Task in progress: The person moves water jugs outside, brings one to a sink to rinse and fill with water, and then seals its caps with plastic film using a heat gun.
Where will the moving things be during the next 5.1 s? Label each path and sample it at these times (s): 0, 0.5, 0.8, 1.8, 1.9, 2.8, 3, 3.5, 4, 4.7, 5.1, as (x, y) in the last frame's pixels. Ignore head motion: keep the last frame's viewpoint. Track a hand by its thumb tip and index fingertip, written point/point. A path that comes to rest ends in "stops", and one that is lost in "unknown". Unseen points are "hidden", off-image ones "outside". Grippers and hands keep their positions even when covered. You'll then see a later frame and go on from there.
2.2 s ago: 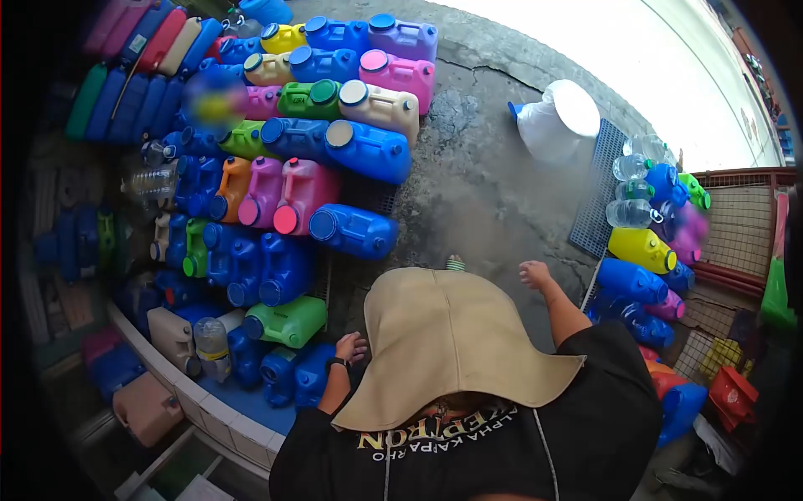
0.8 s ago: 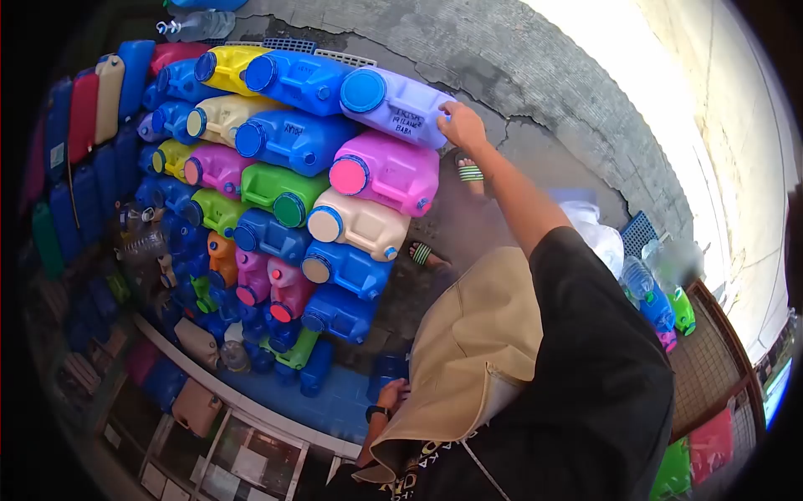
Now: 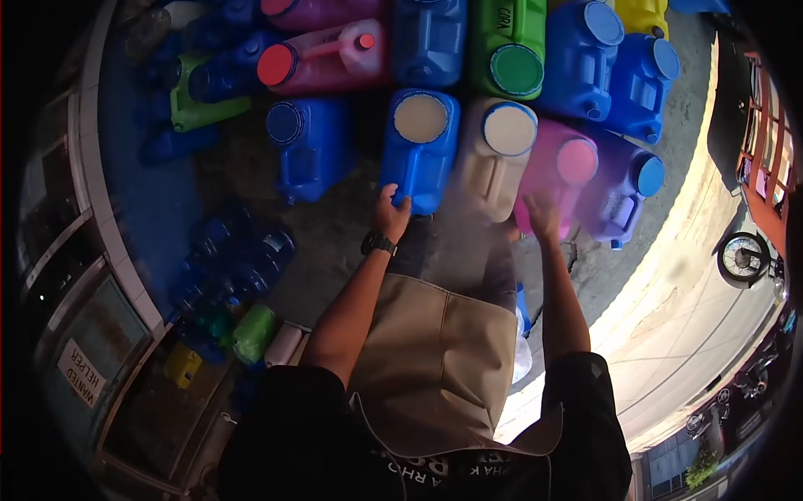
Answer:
lavender jug with blue cap: (620, 188) (620, 188) (620, 188) (620, 188) (620, 188) (587, 179) (600, 181) (595, 187) stops
pink jug with pink cap: (556, 175) (522, 163) (522, 163) (524, 158) (526, 158) (529, 167) stops
cream jug with cream cap: (494, 157) (483, 157) (456, 148) stops
blue jug with cream cap: (419, 148) (412, 146) (385, 144) (370, 144) stops
left hand: (408, 198)/(397, 186) (409, 153)/(408, 164) (381, 151)/(379, 162) (371, 150)/(369, 161) (374, 153)/(372, 163) (378, 193)/(358, 178) (405, 251)/(388, 233) (459, 318)/(453, 305) (359, 350)/(361, 336) (275, 341)/(285, 342) (145, 244)/(147, 245)
right hand: (529, 196)/(534, 192) (462, 159)/(467, 163) (440, 157)/(444, 159) (522, 171)/(525, 175) (538, 175)/(548, 178) (593, 192)/(602, 195) (598, 199)/(619, 195) (545, 315)/(544, 310) (515, 350)/(516, 347) (308, 270)/(312, 268) (170, 167)/(172, 164)

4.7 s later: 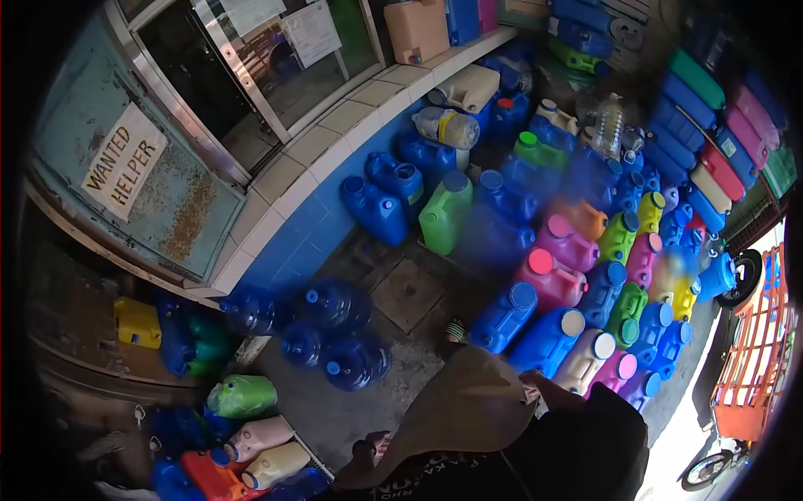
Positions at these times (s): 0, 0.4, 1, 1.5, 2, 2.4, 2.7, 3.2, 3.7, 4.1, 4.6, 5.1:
peach jug with spigot: (417, 29) (417, 29) (416, 27) (423, 34) (410, 35) (381, 46) (350, 81) (346, 78) (369, 149) (431, 262) (461, 296) (471, 305)
left hand: (384, 427)/(387, 434) (373, 251)/(371, 253) (401, 12)/(400, 8) outside/(414, 0) (403, 3)/(401, 2) (360, 21)/(361, 11) (342, 23)/(343, 18) (352, 34)/(351, 37) (348, 105)/(358, 109) (405, 252)/(412, 258) (443, 297)/(447, 297) (455, 309)/(457, 311)
right hand: (517, 382)/(514, 384) (498, 254)/(498, 254) (467, 266)/(463, 270) (407, 278)/(406, 283) (435, 244)/(439, 244) (400, 106)/(406, 105) (404, 95)/(404, 103) (400, 93)/(395, 108) (412, 208)/(401, 207) (377, 329)/(376, 338) (283, 250)/(280, 257) (307, 268)/(306, 268)

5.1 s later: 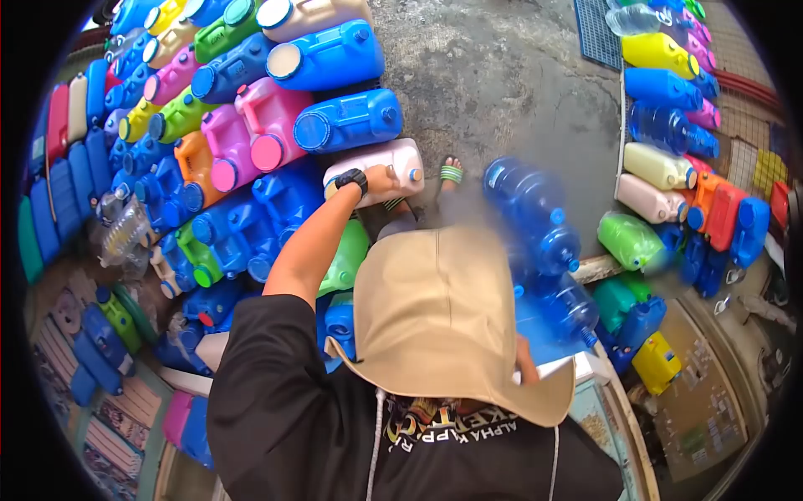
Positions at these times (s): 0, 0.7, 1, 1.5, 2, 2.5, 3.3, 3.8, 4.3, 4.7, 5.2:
peach jug with spigot: (375, 174) (471, 155) hidden hidden hidden hidden hidden hidden hidden hidden hidden
left hand: (397, 184)/(396, 178) (499, 113)/(492, 117) (592, 47)/(585, 52) (699, 118)/(693, 114) (676, 249)/(672, 247) (657, 327)/(655, 323) (628, 383)/(626, 380) (588, 415)/(588, 411) (530, 428)/(528, 426) (502, 432)/(503, 429) (408, 471)/(408, 470)
right hand: (505, 336)/(505, 334) (649, 157)/(641, 155) (657, 182)/(650, 179) (598, 217)/(594, 209) (607, 295)/(601, 294) (618, 346)/(607, 353) (583, 369)/(580, 367) (556, 411)/(556, 409) (513, 427)/(513, 424) (474, 431)/(473, 428) (435, 453)/(432, 450)

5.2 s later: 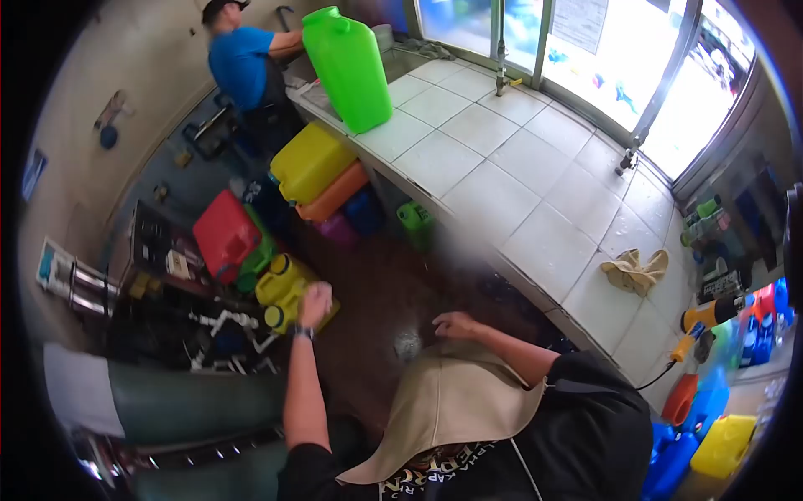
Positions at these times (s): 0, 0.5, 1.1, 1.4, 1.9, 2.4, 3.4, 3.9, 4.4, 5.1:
translucent green jug: (349, 71) (352, 68) (384, 69) (423, 78) (438, 77) (448, 79) (446, 80) (447, 78) (492, 93) (491, 34)
round green jug lid: (321, 16) (329, 5) outside outside (492, 77) (492, 77) (492, 77) (493, 81) outside hidden
left hand: (330, 289)/(332, 291) (331, 9)/(335, 15) (352, 5)/(370, 9) (386, 12)/(402, 2) (426, 5)/(425, 5) (431, 5)/(430, 3) (433, 4)/(429, 3) (429, 11)/(429, 5) (472, 19)/(491, 7) outside
right hand: (438, 332)/(436, 323) (429, 168)/(426, 161) (419, 22)/(419, 7) outside (510, 92)/(512, 94) (505, 72)/(510, 67) (504, 84)/(518, 71) (507, 119)/(513, 117) (521, 44)/(527, 21) (541, 46)/(553, 46)

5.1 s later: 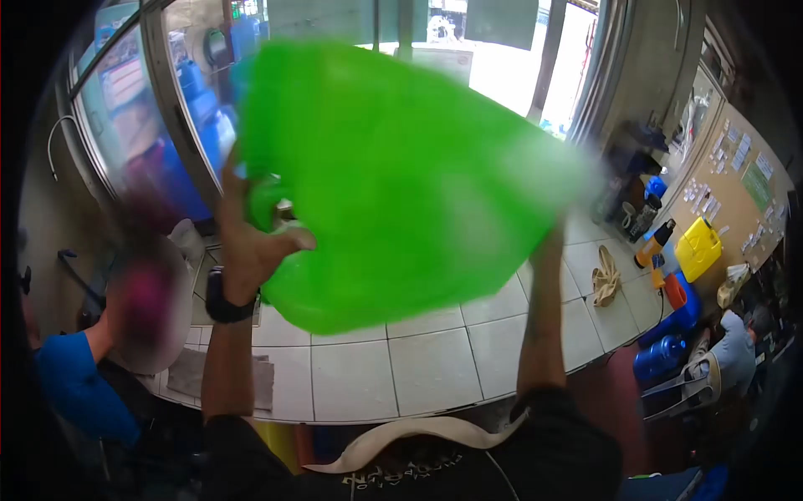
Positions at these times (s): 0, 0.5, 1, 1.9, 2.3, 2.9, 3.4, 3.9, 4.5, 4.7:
translucent green jug: (395, 188) (295, 200) (238, 262) (178, 238) (192, 234) (357, 288) (428, 286) (405, 283) (303, 269) (240, 235)
round green jug lid: hidden hidden (198, 195) (168, 201) (173, 196) (431, 262) (569, 239) (513, 241) (498, 304) (497, 305)
left hand: (308, 239)/(275, 160) (226, 283)/(201, 238) (174, 218)/(178, 170) (151, 173)/(152, 157) (142, 180)/(149, 159) (322, 228)/(337, 200) (421, 228)/(433, 202) (384, 229)/(388, 199) (255, 221)/(251, 195) (202, 224)/(199, 210)
right hand: (560, 212)/(543, 192) (468, 191)/(449, 191) (312, 279)/(312, 282) (219, 287)/(213, 288) (247, 272)/(255, 285) (425, 266)/(409, 222) (510, 276)/(497, 210) (520, 231)/(514, 218) (510, 303)/(518, 291) (510, 312)/(517, 301)

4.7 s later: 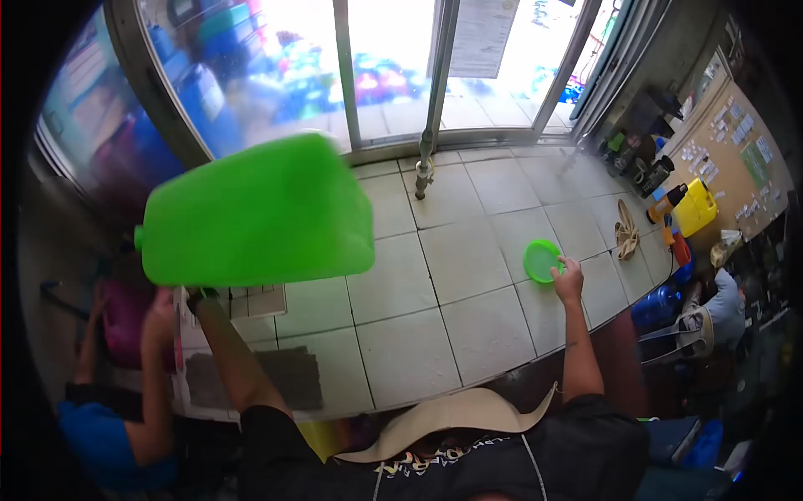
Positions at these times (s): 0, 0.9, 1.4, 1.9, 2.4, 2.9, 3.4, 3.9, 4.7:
translucent green jug: (257, 215) (390, 259) (599, 199) (630, 195) (627, 204) stops
round green jug lid: (543, 262) (579, 242) (618, 220) stops
tan cloth rag: (625, 233) (625, 233) (625, 233) (625, 233) (625, 233) (625, 233) (625, 236) (649, 243) (649, 243)
left hand: (212, 217)/(201, 196) (387, 212)/(352, 192) (646, 173)/(650, 152) (684, 182)/(678, 160) (677, 181)/(670, 164) (673, 180)/(664, 163) (698, 193)/(699, 173) (662, 195)/(648, 188) (614, 313)/(608, 321)
right hand: (555, 269)/(560, 257) (561, 240)/(560, 216) (597, 191)/(598, 178) (574, 169)/(564, 165) (587, 173)/(578, 169) (593, 188)/(585, 183) (638, 227)/(638, 218) (674, 216)/(675, 206) (653, 120)/(654, 121)

